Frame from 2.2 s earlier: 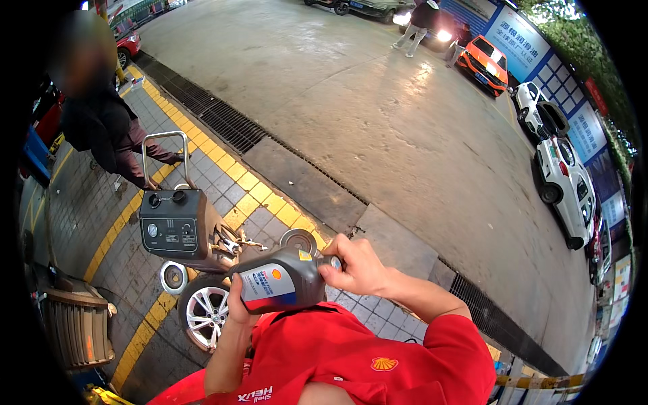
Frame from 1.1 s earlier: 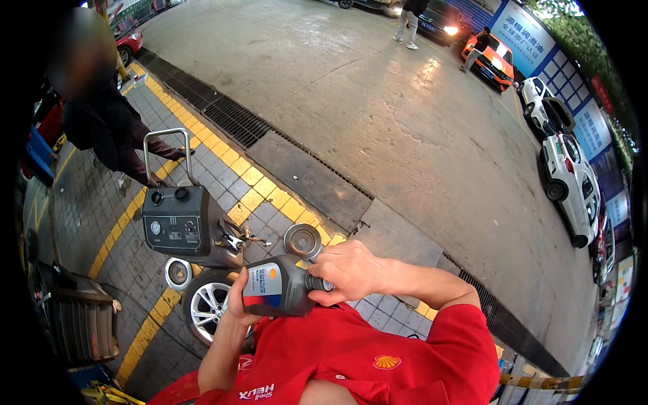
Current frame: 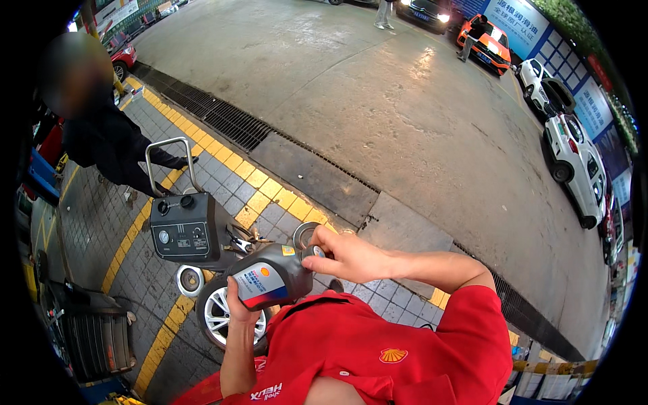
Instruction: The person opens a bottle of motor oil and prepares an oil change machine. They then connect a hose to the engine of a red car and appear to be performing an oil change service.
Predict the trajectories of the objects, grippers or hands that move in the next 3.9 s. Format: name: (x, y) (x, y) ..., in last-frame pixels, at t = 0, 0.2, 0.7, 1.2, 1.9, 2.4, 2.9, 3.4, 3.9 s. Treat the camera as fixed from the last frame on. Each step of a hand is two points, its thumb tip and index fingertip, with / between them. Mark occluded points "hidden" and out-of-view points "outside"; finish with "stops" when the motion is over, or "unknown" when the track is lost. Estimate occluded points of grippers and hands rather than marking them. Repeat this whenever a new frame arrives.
grey Shell fluid bottle: (271, 277) (273, 279) (268, 279) (276, 271) (290, 297) (295, 290) (295, 291) (299, 293) (303, 300)
white foil seal: hidden hidden hidden (303, 246) (300, 287) (296, 254) (289, 250) (298, 251) (307, 265)
left hand: (224, 276)/(249, 261) (226, 270)/(254, 260) (226, 272)/(254, 260) (235, 276)/(269, 253) (284, 327)/(290, 278) (297, 303)/(283, 263) (299, 296)/(282, 261) (304, 297)/(286, 262) (311, 308)/(294, 271)
right hand: (306, 263)/(316, 247) (309, 279)/(311, 254) (316, 279)/(302, 260) (296, 272)/(294, 239) (302, 304)/(290, 282) (305, 262)/(289, 242) (312, 253)/(303, 246) (325, 259)/(327, 249) (335, 272)/(323, 261)

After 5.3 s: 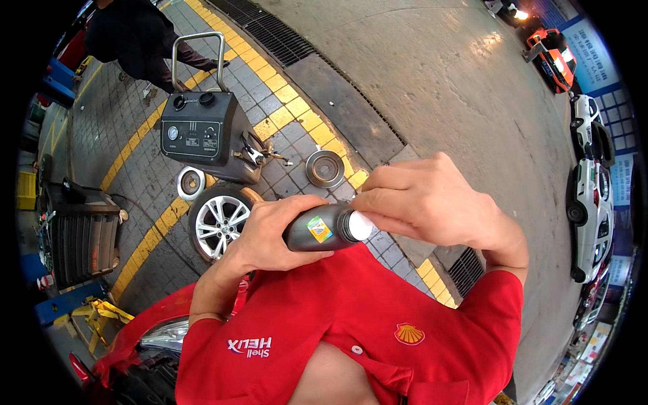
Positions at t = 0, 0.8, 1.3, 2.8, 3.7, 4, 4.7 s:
grey Shell fluid bottle: (320, 229) (301, 213) (312, 217) (320, 227) (323, 224) stops
dark bottle cap: hidden (415, 184) hidden (361, 203) (362, 202) (364, 200) (384, 193)
white foil seal: (359, 226) (334, 201) (347, 209) (343, 222) (345, 220) (350, 219) (351, 213)
left hand: (326, 251)/(325, 202) (310, 234)/(299, 185) (315, 239)/(310, 190) (321, 254)/(320, 205) (322, 248)/(327, 203) (326, 249)/(332, 205) (330, 246)/(330, 199)
right hand: (378, 219)/(368, 202) (401, 182)/(404, 174) (366, 210)/(368, 197) (342, 224)/(331, 220) (345, 227)/(332, 220) (349, 223)/(336, 219) (360, 206)/(344, 200)

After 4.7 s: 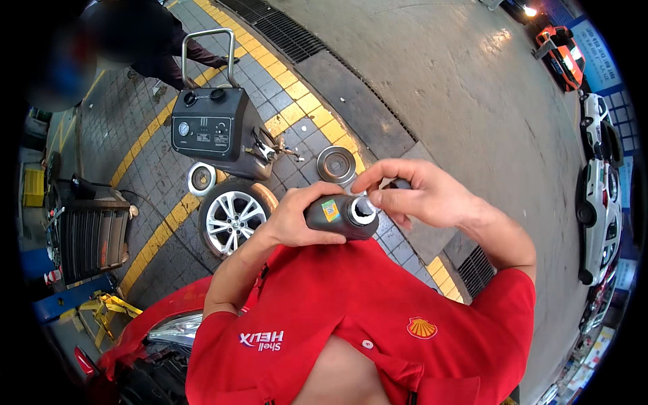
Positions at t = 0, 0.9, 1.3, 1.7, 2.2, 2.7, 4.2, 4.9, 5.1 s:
grey Shell fluid bottle: (340, 217) (339, 219) (334, 221) (351, 205) (346, 202) (251, 218) (195, 123) stops
dark bottle cap: (398, 186) hidden hidden (423, 200) (410, 175) (406, 167) hidden hidden hidden
white foil seal: (364, 207) (366, 217) (364, 217) (389, 182) (469, 127) hidden hidden hidden hidden
left hand: (342, 240)/(343, 193) (345, 242)/(343, 196) (334, 250)/(337, 194) (359, 233)/(348, 175) (352, 236)/(312, 176) (249, 247)/(199, 211) (186, 115)/(182, 111) (188, 116)/(188, 117) (189, 116)/(190, 117)
right hand: (374, 199)/(358, 193) (385, 214)/(396, 209) (379, 219)/(390, 212) (392, 183)/(406, 187) (473, 129)/(466, 138) (399, 177)/(399, 170) (210, 133)/(215, 126) (205, 139)/(213, 137) (205, 138)/(213, 136)

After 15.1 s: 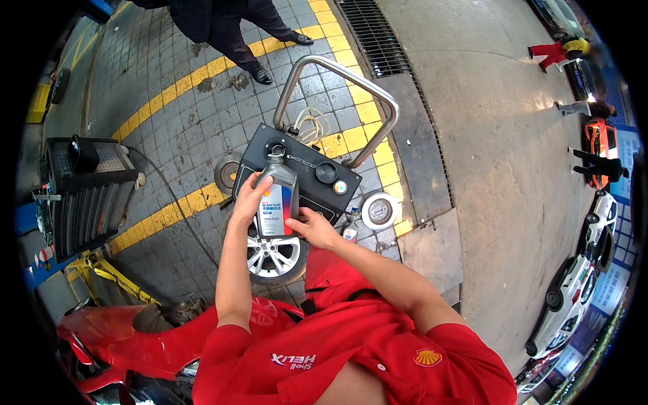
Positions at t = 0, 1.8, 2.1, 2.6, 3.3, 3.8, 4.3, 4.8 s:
left hand: (270, 178)/(270, 176) (260, 174)/(261, 171) (261, 174)/(256, 171) (264, 177)/(263, 171) (265, 175)/(266, 172) (262, 175)/(262, 171) (267, 175)/(263, 170) (271, 175)/(270, 173)

